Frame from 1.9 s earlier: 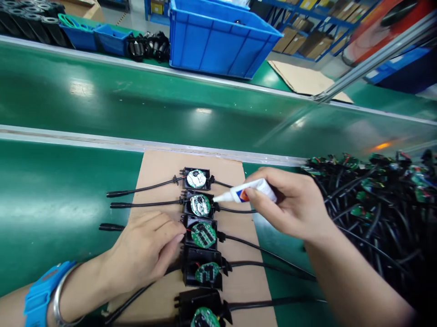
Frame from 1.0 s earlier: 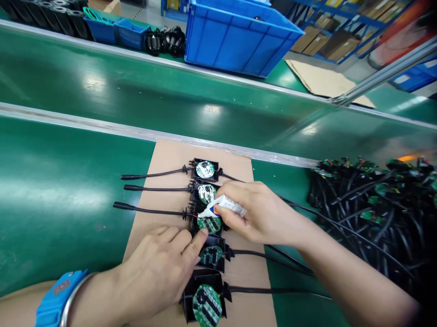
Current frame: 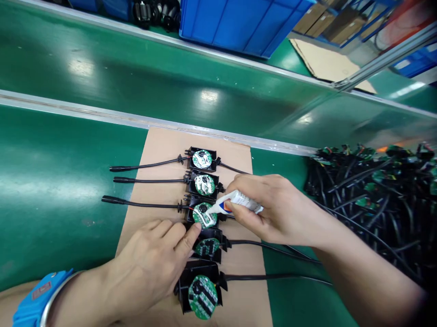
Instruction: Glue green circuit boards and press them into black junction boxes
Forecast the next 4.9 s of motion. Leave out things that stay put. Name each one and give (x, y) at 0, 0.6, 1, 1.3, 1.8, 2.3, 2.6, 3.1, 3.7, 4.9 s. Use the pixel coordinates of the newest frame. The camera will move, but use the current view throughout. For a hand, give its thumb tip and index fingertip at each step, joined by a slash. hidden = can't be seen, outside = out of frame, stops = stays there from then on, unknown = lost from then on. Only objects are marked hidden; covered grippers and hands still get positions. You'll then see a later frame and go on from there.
white glue tube: (236, 203) (260, 270) (252, 274) (246, 267) (249, 280) (259, 278) (254, 263) outside (229, 322) outside
round green circuit board with cables: (203, 296) (203, 296) (203, 296) (203, 296) (203, 296) (203, 296) (203, 296) (198, 295) (197, 288) (199, 289)
left hand: (182, 251)/(199, 226) (167, 239)/(182, 240) (170, 240)/(181, 235) (170, 240)/(183, 236) (168, 241)/(182, 237) (169, 241)/(183, 237) (170, 241)/(183, 237) (181, 317)/(187, 284) (197, 318)/(193, 282) (188, 300)/(199, 278)
right hand: (231, 202)/(227, 204) (264, 266)/(262, 268) (255, 275)/(255, 279) (248, 269)/(244, 269) (253, 281)/(248, 283) (262, 275)/(257, 280) (257, 264)/(252, 264) outside outside outside

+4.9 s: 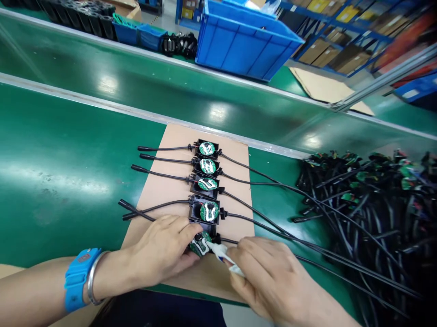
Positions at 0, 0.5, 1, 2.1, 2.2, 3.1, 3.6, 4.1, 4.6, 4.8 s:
white glue tube: (227, 258) (283, 153) (280, 154) (284, 157) stops
round green circuit board with cables: (200, 243) (202, 242) (202, 242) (203, 232) (202, 232) (203, 233) (202, 229) (203, 231) (207, 234) (207, 234)
round green circuit board with cables: (209, 212) (209, 212) (209, 212) (209, 212) (209, 212) (209, 212) (209, 212) (209, 212) (209, 210) (217, 207)
left hand: (191, 250)/(201, 231) (187, 252)/(196, 222) (170, 236)/(184, 219) (183, 227)/(186, 230) (182, 227)/(186, 229) (190, 250)/(197, 249) (188, 250)/(209, 243) (184, 256)/(213, 239) (185, 205)/(195, 201) (187, 202)/(192, 203)
right hand: (238, 262)/(229, 266) (296, 133)/(289, 136) (324, 149)/(301, 156) (219, 252)/(215, 256) (213, 251)/(209, 248) (230, 257)/(226, 260) (225, 246)/(222, 250) (228, 241)/(218, 238) (237, 217)/(230, 213) (247, 224)/(239, 221)

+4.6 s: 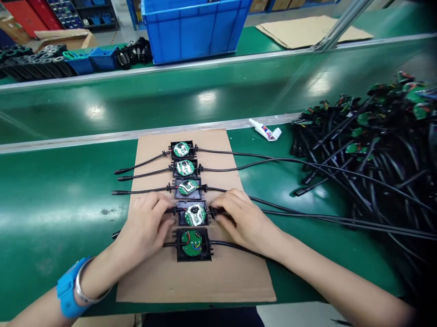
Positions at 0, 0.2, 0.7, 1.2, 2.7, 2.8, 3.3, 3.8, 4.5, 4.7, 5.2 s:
left hand: (166, 218)/(176, 211) (164, 217)/(171, 215) (176, 216)/(179, 215) (169, 216)/(178, 209) (183, 231)/(202, 220) (184, 230)/(201, 222) (188, 231)/(206, 217) (164, 190)/(165, 191) (174, 186)/(172, 192) (173, 187)/(171, 191) (170, 187)/(174, 187)
right hand: (225, 214)/(216, 212) (230, 221)/(223, 219) (221, 235)/(217, 239) (208, 235)/(195, 215) (225, 220)/(219, 222) (223, 218)/(219, 221) (218, 212)/(218, 215) (222, 191)/(214, 191) (212, 199)/(207, 200) (206, 198)/(200, 196) (199, 200)/(196, 199)

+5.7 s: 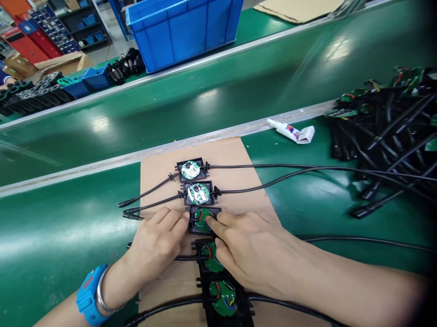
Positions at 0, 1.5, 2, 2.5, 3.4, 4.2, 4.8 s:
left hand: (178, 223)/(187, 222) (198, 238)/(211, 239) (201, 241)/(217, 231) (200, 242)/(219, 220) (176, 199)/(180, 197) (180, 194)/(186, 193) (173, 192)/(181, 196)
right hand: (219, 239)/(209, 226) (235, 227)/(238, 238) (230, 223)/(232, 231) (235, 221)/(229, 227) (238, 211)/(240, 222) (220, 204)/(218, 206) (209, 206)/(208, 206)

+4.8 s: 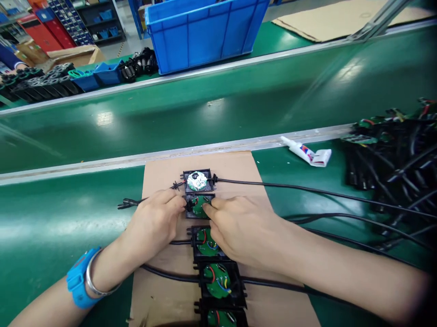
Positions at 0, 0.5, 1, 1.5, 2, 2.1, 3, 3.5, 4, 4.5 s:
left hand: (178, 203)/(185, 208) (178, 210)/(184, 214) (179, 207)/(187, 207) (182, 209)/(180, 219) (192, 221)/(201, 220) (191, 221)/(205, 220) (188, 220)/(210, 208) (192, 220)/(209, 203) (184, 211)/(194, 202) (184, 214)/(187, 215)
right hand: (215, 222)/(213, 222) (214, 223)/(217, 227) (214, 221)/(214, 223) (214, 222)/(215, 224) (236, 222)/(230, 222) (235, 223)/(230, 224) (227, 210)/(230, 218) (224, 203)/(222, 202) (233, 211)/(224, 212) (208, 218)/(213, 220)

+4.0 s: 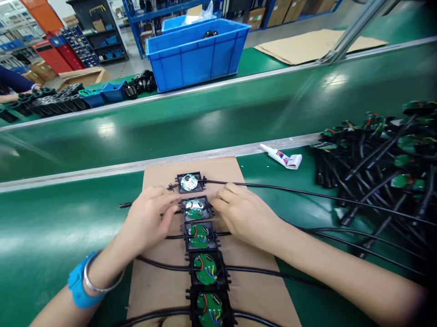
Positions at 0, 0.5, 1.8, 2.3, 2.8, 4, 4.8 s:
left hand: (178, 208)/(186, 201) (178, 212)/(181, 213) (164, 184)/(166, 184) (176, 183)/(175, 184) (177, 183)/(176, 183) (172, 183)/(177, 187) (184, 187)/(191, 189)
right hand: (220, 208)/(213, 210) (198, 214)/(203, 217) (214, 176)/(211, 180) (215, 184)/(212, 188) (205, 187)/(207, 192) (199, 190)/(203, 195) (213, 190)/(206, 187)

